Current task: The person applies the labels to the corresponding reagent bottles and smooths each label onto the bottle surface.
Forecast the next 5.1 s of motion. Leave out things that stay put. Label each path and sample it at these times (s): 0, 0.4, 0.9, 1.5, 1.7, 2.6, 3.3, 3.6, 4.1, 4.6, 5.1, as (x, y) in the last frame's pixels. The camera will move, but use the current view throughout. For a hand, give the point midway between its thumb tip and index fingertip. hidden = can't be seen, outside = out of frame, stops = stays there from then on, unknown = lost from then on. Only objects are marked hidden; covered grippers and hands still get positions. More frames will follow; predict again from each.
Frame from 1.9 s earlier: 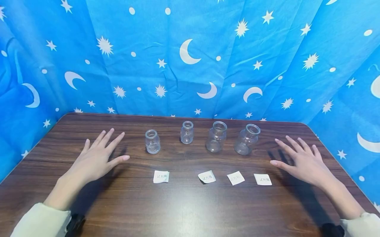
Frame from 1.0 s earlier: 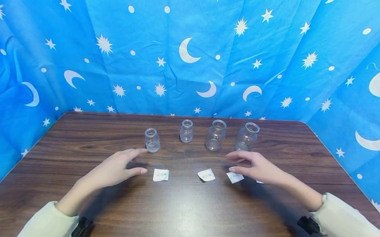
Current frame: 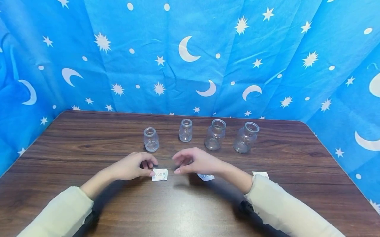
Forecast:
right hand: (177, 166) (170, 168) (168, 169) (166, 170) (166, 171) (166, 172) (167, 177) (166, 177) (166, 177) (168, 180) (168, 176)

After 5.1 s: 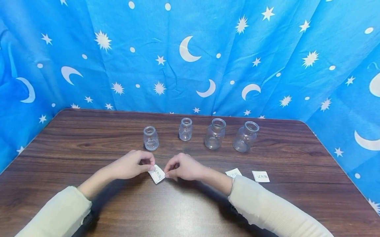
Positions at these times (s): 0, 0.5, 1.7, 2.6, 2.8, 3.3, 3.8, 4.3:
white handwritten label: (157, 174) (157, 162) (161, 156) (161, 157) (161, 157) (161, 157) (160, 158) (156, 157)
left hand: (156, 168) (154, 157) (156, 154) (162, 159) (163, 160) (163, 160) (161, 160) (158, 160)
right hand: (168, 175) (168, 162) (171, 153) (168, 155) stops

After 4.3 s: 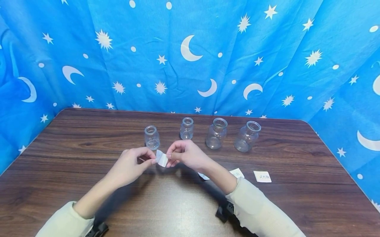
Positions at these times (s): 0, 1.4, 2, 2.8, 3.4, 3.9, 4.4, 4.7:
white handwritten label: (157, 157) (150, 158) (154, 159) (159, 159) (158, 158) (157, 157) (159, 153) (157, 149)
label backing paper: (163, 159) (165, 170) stops
left hand: (159, 160) (151, 161) (155, 161) (161, 163) (156, 158) (154, 155) (154, 155) (153, 152)

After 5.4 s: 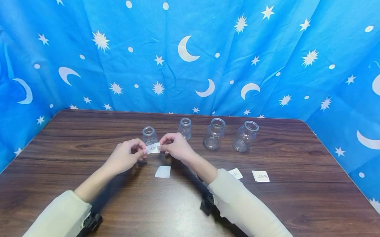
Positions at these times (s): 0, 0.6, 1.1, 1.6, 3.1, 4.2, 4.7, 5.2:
left hand: (149, 152) (147, 150) (147, 148) (147, 147) (147, 141) (150, 139) stops
right hand: (162, 148) (160, 148) (159, 146) (159, 146) (159, 141) stops

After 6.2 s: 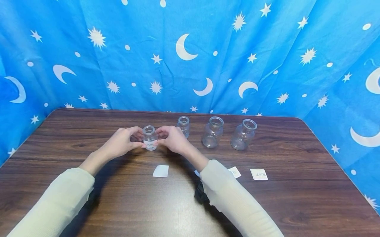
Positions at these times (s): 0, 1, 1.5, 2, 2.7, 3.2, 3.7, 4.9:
white handwritten label: (197, 172) (197, 172) (197, 172) (197, 172) (197, 172) (197, 172) (197, 172) (206, 176)
left hand: (148, 140) (149, 140) (149, 140) (149, 139) (151, 140) (151, 139) (146, 151) (201, 173)
right hand: (157, 138) (158, 140) (157, 141) (158, 138) (159, 137) (158, 137) (184, 154) (212, 173)

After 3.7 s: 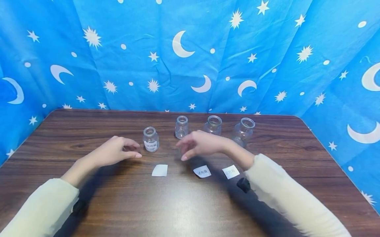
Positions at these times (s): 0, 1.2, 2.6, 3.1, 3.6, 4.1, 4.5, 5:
white handwritten label: (202, 172) (204, 175) (201, 159) (200, 156) (200, 154) (201, 154) (201, 155) (201, 157)
left hand: (144, 151) (200, 172) (197, 156) (196, 152) (197, 152) (197, 154) (201, 155) (203, 157)
right hand: (182, 154) (210, 172) (209, 156) (210, 156) (210, 154) (210, 153) (207, 155) (204, 158)

